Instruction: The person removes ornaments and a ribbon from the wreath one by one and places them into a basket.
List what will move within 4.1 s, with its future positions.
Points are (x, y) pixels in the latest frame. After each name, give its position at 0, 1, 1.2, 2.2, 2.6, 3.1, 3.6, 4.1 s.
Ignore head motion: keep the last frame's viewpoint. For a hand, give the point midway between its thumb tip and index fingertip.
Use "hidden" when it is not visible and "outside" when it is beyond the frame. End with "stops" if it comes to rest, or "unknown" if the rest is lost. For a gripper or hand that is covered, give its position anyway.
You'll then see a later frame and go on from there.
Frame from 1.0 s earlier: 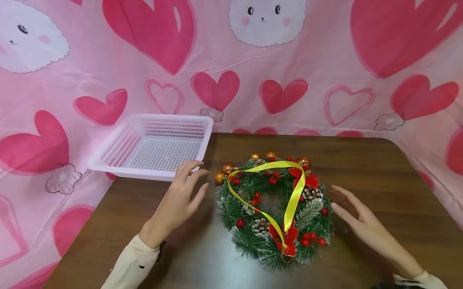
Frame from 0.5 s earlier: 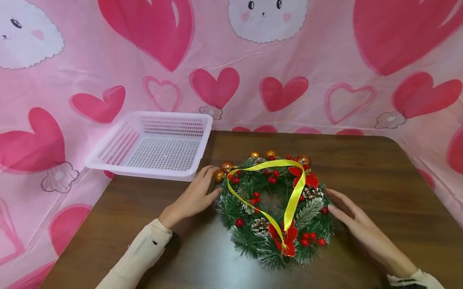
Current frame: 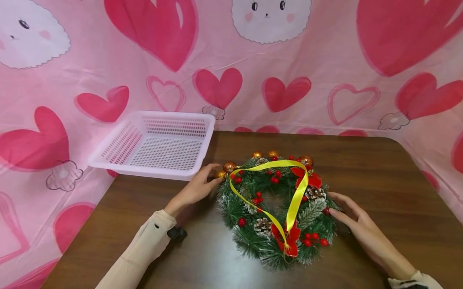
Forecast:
glittery gold ball ornament: (222, 175) (220, 173) (221, 172) (221, 168) (220, 166) (219, 164) (215, 161) (210, 157)
left hand: (220, 173) (222, 174) (223, 173) (224, 169) (224, 168) (223, 165) (218, 161) (212, 157)

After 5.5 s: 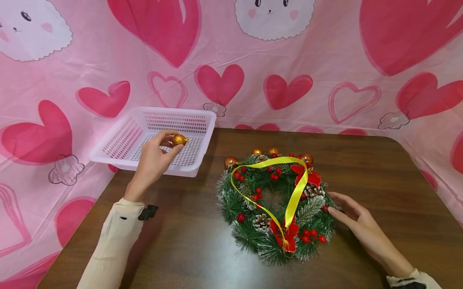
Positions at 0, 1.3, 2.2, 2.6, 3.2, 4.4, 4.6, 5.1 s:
glittery gold ball ornament: (179, 140) (173, 156) (175, 159) stops
left hand: (179, 140) (169, 146) (183, 144) (192, 146) (216, 147) (234, 155) (234, 157) (233, 159)

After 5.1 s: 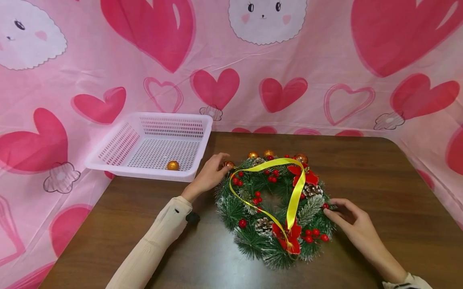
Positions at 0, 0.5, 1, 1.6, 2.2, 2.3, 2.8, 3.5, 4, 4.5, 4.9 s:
shiny copper ball ornament: (229, 166) (229, 166) (228, 161) (228, 159) (228, 156) (227, 156) (227, 154) (226, 152) (224, 148) (219, 143) (210, 137)
left hand: (230, 162) (230, 167) (231, 160) (232, 158) (232, 155) (231, 154) (231, 153) (229, 150) (225, 143) (217, 137) (205, 130)

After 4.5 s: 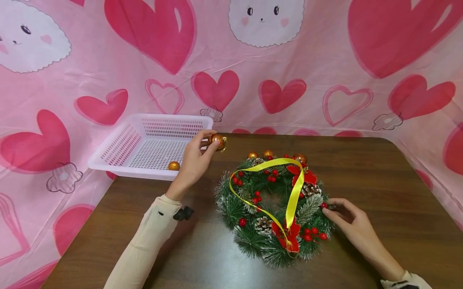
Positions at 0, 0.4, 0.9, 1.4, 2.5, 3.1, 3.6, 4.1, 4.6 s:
shiny copper ball ornament: (218, 142) (209, 136) (193, 130) (184, 131) (183, 141) (167, 149) stops
left hand: (217, 137) (206, 131) (191, 126) (181, 125) (183, 137) (184, 139) (186, 138) (199, 135) (217, 142)

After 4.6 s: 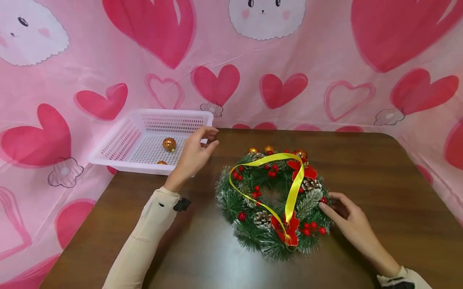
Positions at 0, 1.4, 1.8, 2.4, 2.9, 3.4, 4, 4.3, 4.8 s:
small shiny gold ball ornament: (252, 151) (252, 151) (250, 155) (249, 154) (248, 152) (247, 150) (246, 147) (246, 146) (246, 143)
left hand: (217, 137) (245, 148) (248, 153) (248, 155) (247, 153) (247, 150) (246, 147) (246, 145) (245, 142)

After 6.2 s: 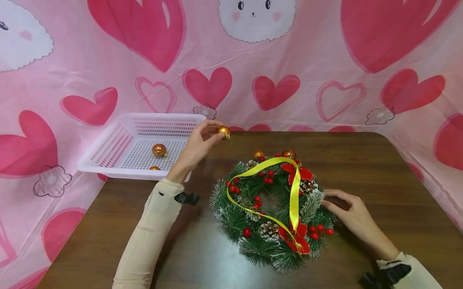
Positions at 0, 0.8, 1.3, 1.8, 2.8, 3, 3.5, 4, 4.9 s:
small shiny gold ball ornament: (224, 132) (203, 122) (194, 124) (176, 130) (162, 139) (162, 142) (166, 144) (190, 143) (190, 143)
left hand: (223, 129) (200, 119) (191, 121) (174, 128) (159, 136) (159, 139) (163, 142) (163, 140) (173, 135)

